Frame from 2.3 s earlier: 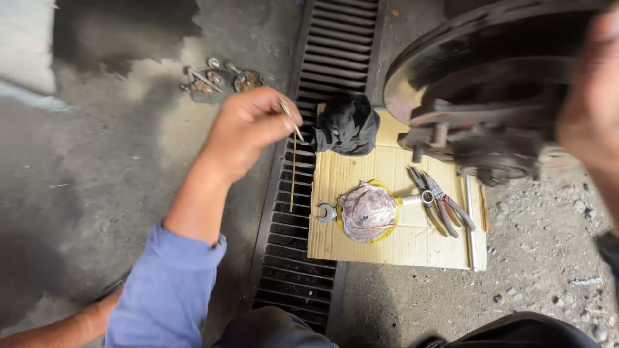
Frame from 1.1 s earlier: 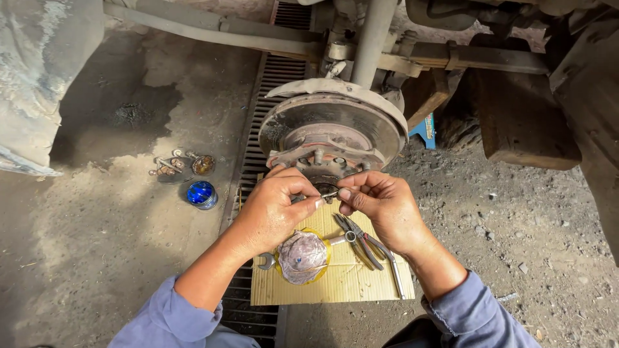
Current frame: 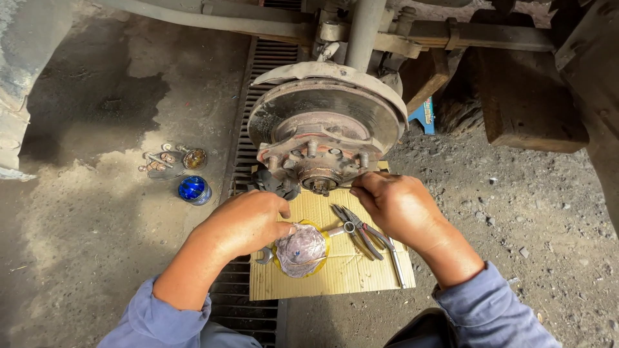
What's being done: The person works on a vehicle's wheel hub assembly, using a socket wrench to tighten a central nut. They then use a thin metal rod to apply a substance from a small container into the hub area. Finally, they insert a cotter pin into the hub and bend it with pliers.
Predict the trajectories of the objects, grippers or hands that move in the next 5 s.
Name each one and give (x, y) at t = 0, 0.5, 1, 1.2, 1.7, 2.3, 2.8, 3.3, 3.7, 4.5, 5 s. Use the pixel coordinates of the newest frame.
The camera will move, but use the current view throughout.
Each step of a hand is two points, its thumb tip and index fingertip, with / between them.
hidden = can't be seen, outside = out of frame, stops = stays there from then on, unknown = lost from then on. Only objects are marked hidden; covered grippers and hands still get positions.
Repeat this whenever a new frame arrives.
left hand: (286, 227)/(286, 219) (289, 229)/(288, 216) (286, 233)/(289, 221) (286, 231)/(290, 218) (284, 231)/(289, 213) (283, 233)/(288, 217) (283, 237)/(281, 227) (280, 235)/(285, 224) (286, 243)/(289, 230) stops
right hand: (358, 193)/(357, 187) (343, 191)/(348, 191) (345, 191)/(350, 187) (345, 191)/(349, 185) (346, 189)/(345, 184) (350, 187)/(351, 188) (356, 183)/(348, 187) (345, 185)/(339, 190) (338, 201)/(336, 179) (340, 180)/(344, 188) (350, 176)/(346, 187)

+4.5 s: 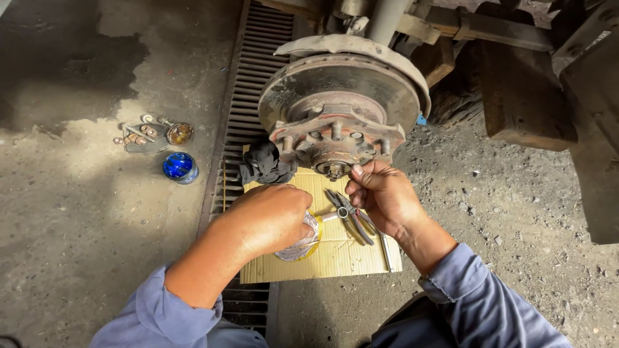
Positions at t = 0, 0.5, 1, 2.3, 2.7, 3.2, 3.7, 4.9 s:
red-handled pliers: (356, 213) (356, 213) (356, 213) (356, 212) (399, 220) stops
yellow container with pinkish rag: (298, 239) (298, 239) (298, 239) (298, 239) (298, 239) (294, 230) (274, 238) (327, 291)
left hand: (304, 231)/(302, 221) (302, 230)/(303, 220) (300, 228)/(303, 216) (269, 254)/(259, 234) (288, 243)/(273, 226) (276, 276)/(257, 236) (277, 294)/(252, 255) (326, 269)/(330, 296)
right hand: (352, 167)/(356, 175) (364, 164)/(359, 174) (354, 169)/(352, 179) (356, 224)/(361, 220) (403, 229)/(398, 229) (308, 241)/(304, 214) (292, 235)/(290, 232) (306, 304)/(329, 231)

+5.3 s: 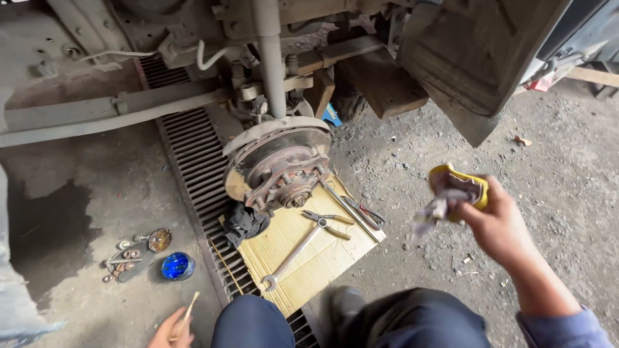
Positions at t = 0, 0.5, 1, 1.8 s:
yellow-handled pliers: (326, 222) (326, 222) (327, 218) (364, 231)
yellow container with pinkish rag: (455, 193) (407, 86) (396, 96) (396, 96)
short wooden stick: (187, 313) (166, 306) (166, 306) hidden
left hand: (188, 321)/(186, 306) outside (229, 336)/(225, 315) (298, 166)/(293, 145)
right hand: (458, 207)/(458, 187) (431, 93)/(422, 85) (341, 234)/(333, 211) (361, 251)/(355, 239)

